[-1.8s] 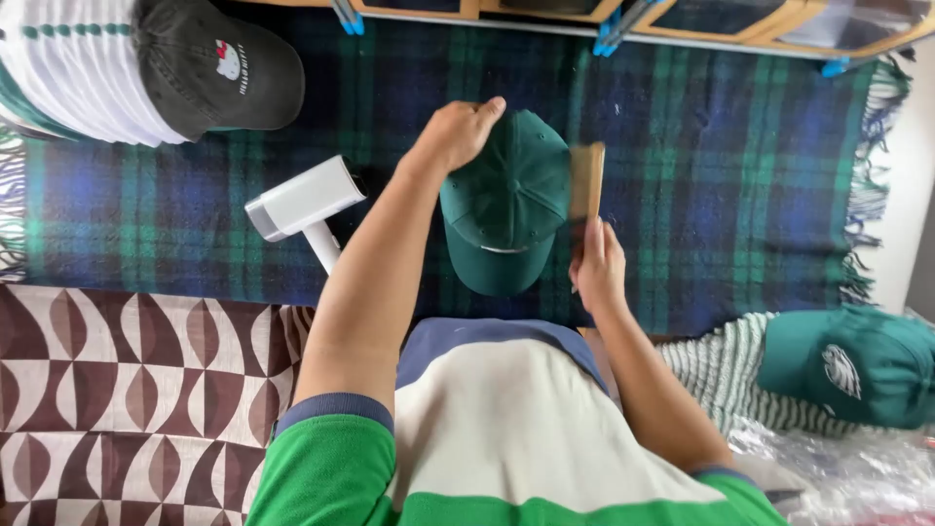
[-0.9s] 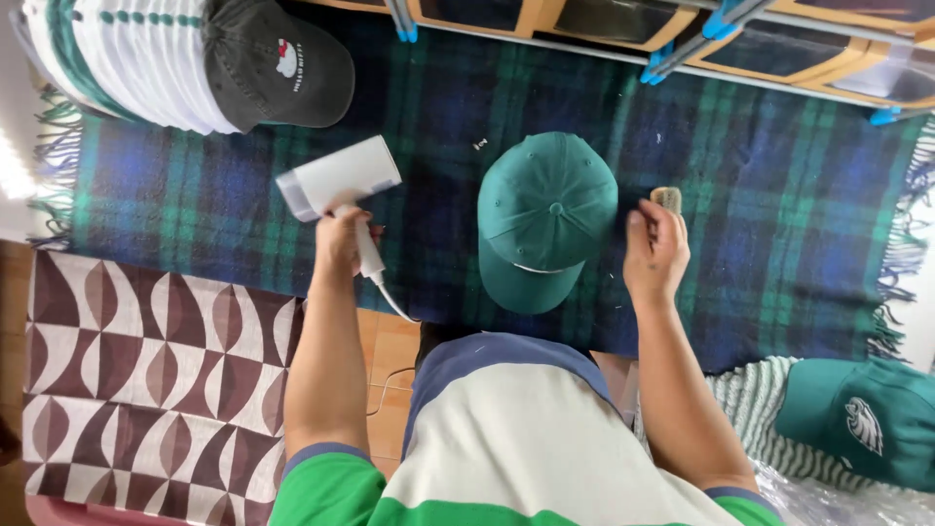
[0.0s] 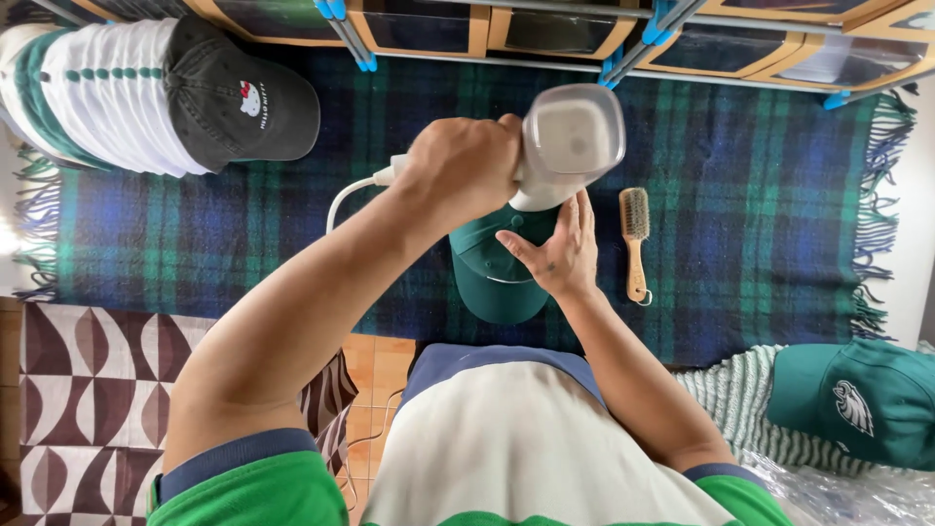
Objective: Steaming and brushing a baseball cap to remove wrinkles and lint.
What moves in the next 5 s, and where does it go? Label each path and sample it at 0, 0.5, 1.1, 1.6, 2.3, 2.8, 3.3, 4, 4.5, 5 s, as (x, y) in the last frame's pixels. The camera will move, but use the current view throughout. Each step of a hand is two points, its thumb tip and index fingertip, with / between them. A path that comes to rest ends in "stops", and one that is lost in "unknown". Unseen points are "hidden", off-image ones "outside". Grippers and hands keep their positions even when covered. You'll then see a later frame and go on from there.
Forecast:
white handheld garment steamer: (567, 148) (541, 150) (570, 148) (528, 140) (591, 144) (518, 147) (478, 70) (498, 107) (411, 128) (419, 122)
left hand: (504, 181)/(501, 147) (481, 179)/(478, 149) (504, 172)/(501, 158) (473, 182)/(462, 153) (524, 158)/(532, 145) (469, 189)/(457, 165) (455, 111)/(440, 111) (454, 153)/(443, 135) (402, 173)/(391, 171) (413, 163)/(407, 158)
right hand: (498, 240)/(571, 178) (497, 238)/(569, 177) (505, 244)/(572, 181) (506, 239)/(576, 179) (504, 240)/(579, 179) (508, 240)/(579, 181) (538, 210)/(573, 174) (548, 156)/(552, 145) (534, 149)/(521, 144) (521, 151)/(517, 150)

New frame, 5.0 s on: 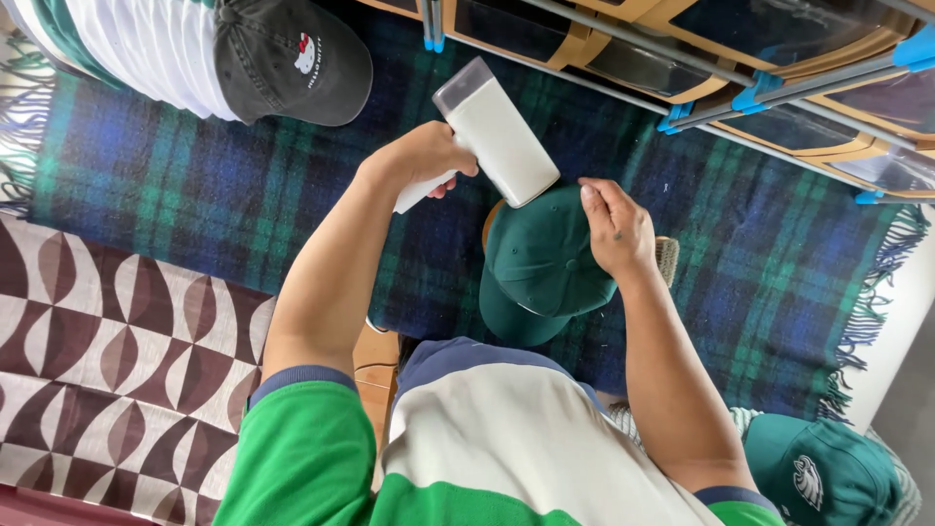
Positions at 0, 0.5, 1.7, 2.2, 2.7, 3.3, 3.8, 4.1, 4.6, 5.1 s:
white handheld garment steamer: (494, 136) (495, 125) (465, 262) (432, 256) (429, 244) (431, 216) (514, 224) (551, 221) (547, 224) (428, 243)
left hand: (474, 175)/(463, 163) (467, 166)/(456, 154) (463, 291)/(432, 281) (442, 290)/(439, 300) (441, 274)/(435, 275) (437, 245)/(429, 245) (493, 257)/(469, 234) (503, 258)/(485, 224) (504, 258)/(486, 224) (429, 275)/(427, 268)
right hand: (587, 191)/(580, 185) (588, 184)/(583, 183) (597, 216)/(601, 194) (586, 206)/(594, 181) stops

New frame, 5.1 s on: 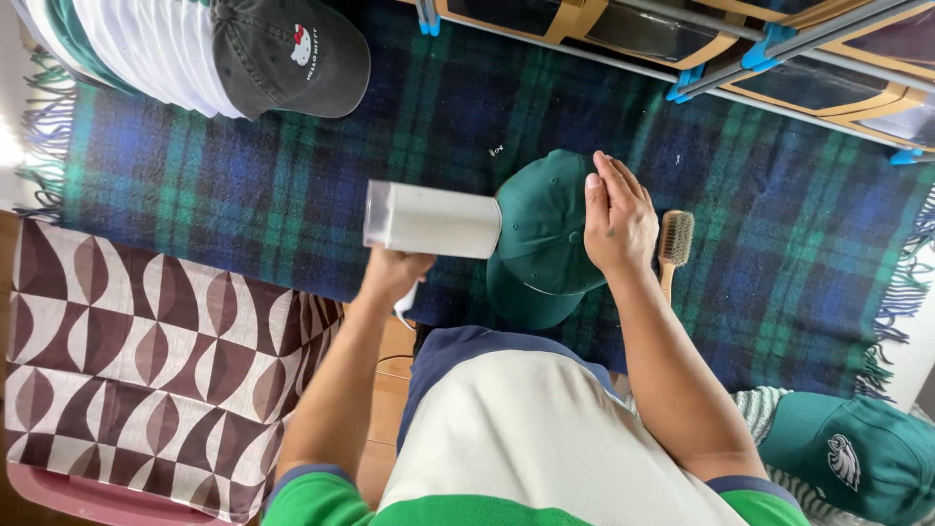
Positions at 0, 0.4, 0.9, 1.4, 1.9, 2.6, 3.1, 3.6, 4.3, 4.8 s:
white handheld garment steamer: (431, 224) (447, 162) (505, 188) (570, 177) (637, 180) (611, 176) (611, 81) (619, 94) (500, 111) (408, 228)
left hand: (433, 257)/(431, 249) (445, 199)/(440, 200) (482, 236)/(455, 215) (510, 199)/(499, 180) (563, 194)/(562, 170) (538, 191)/(539, 168) (560, 97)/(551, 102) (558, 123)/(555, 109) (477, 156)/(455, 150) (428, 259)/(419, 250)
right hand: (594, 178)/(597, 153) (594, 177)/(598, 153) (597, 174)/(601, 158) (620, 172)/(600, 172) (643, 195)/(639, 161) (678, 174)/(642, 164) (683, 171)/(618, 157) (661, 164)/(609, 171) (647, 160)/(608, 163) (626, 221)/(622, 212)

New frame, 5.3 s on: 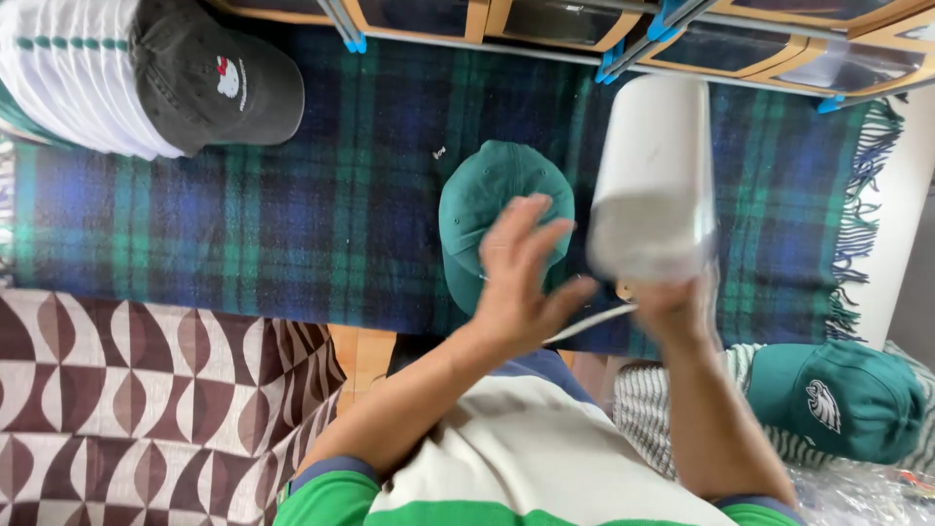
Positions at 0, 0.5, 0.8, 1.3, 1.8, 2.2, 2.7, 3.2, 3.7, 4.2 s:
white handheld garment steamer: (653, 183) (733, 178) (652, 209) (592, 131) (612, 105) (652, 179) (602, 178) (591, 196) (616, 150) (621, 221)
left hand: (595, 289)/(568, 226) (444, 249)/(446, 251) (428, 206)/(429, 183) (494, 152)/(507, 146) (491, 142)/(494, 145) (518, 147)/(519, 145) (514, 143)/(511, 142) (519, 144)/(507, 151) (504, 156)/(507, 154) (545, 156)/(540, 146)
right hand: (644, 277)/(659, 240) (718, 236)/(728, 205) (655, 273)/(666, 243) (601, 196)/(620, 162) (631, 128)/(634, 145) (659, 209)/(656, 219) (602, 227)/(623, 211) (585, 253)/(612, 222) (639, 172)/(631, 185) (621, 273)/(635, 276)

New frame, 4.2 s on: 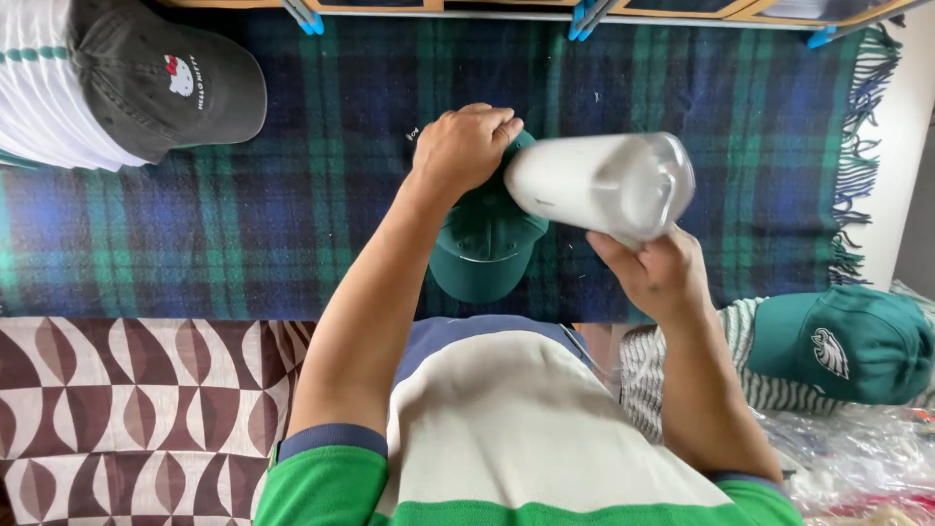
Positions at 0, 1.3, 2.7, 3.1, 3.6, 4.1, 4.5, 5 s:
white handheld garment steamer: (602, 184) (618, 198) (630, 146) (612, 186) (584, 228) (575, 240) (560, 307) (558, 251)
left hand: (517, 123)/(513, 113) (511, 114)/(504, 115) (500, 111)/(497, 116) (501, 111)/(496, 118) (507, 109)/(496, 136) (509, 107)/(495, 141) (508, 108)/(495, 109) (513, 113)/(494, 108)
right hand: (606, 238)/(621, 240) (614, 251)/(623, 253) (623, 197)/(627, 186) (621, 208)/(611, 219) (574, 281)/(596, 258) (563, 293)/(587, 281) (556, 320)/(590, 306) (550, 303)/(576, 287)

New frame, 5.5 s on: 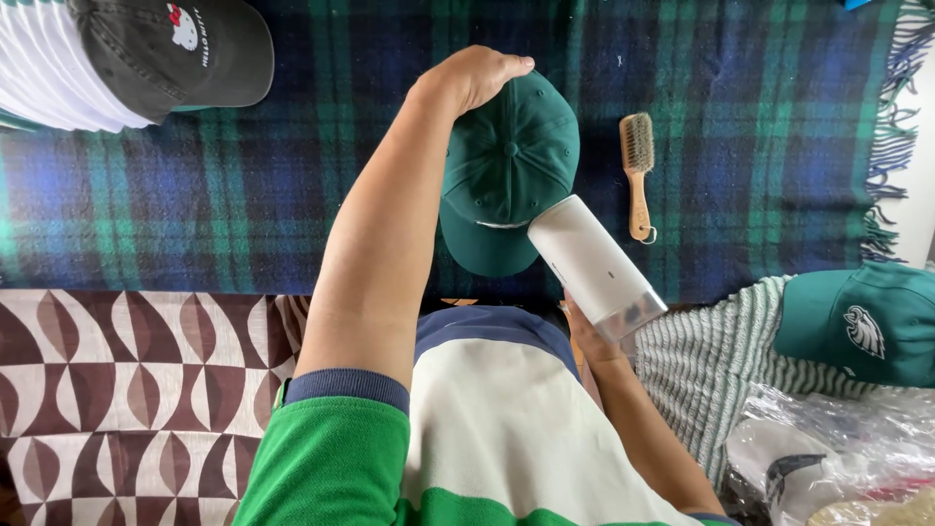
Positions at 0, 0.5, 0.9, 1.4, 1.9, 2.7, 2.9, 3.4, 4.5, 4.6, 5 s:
white handheld garment steamer: (596, 269) (605, 197) (639, 113) (636, 194) (638, 49) (414, 32) (350, 27) (569, 44) (589, 55) (534, 50) (576, 51)
left hand: (524, 63)/(519, 61) (526, 60)/(508, 71) (523, 59)/(500, 71) (522, 58)/(508, 74) (506, 64)/(494, 77) (441, 138)/(404, 69) (354, 90)/(327, 58) (534, 113)/(491, 73) (510, 100)/(500, 86) (473, 104)/(452, 81) (508, 102)/(493, 79)
right hand: (576, 282)/(573, 275) (587, 254)/(612, 234) (619, 174)/(637, 177) (628, 219)/(621, 225) (636, 85)/(638, 103) (428, 194)/(434, 134) (511, 150)/(557, 91) (498, 170)/(567, 92) (500, 174)/(577, 110) stops

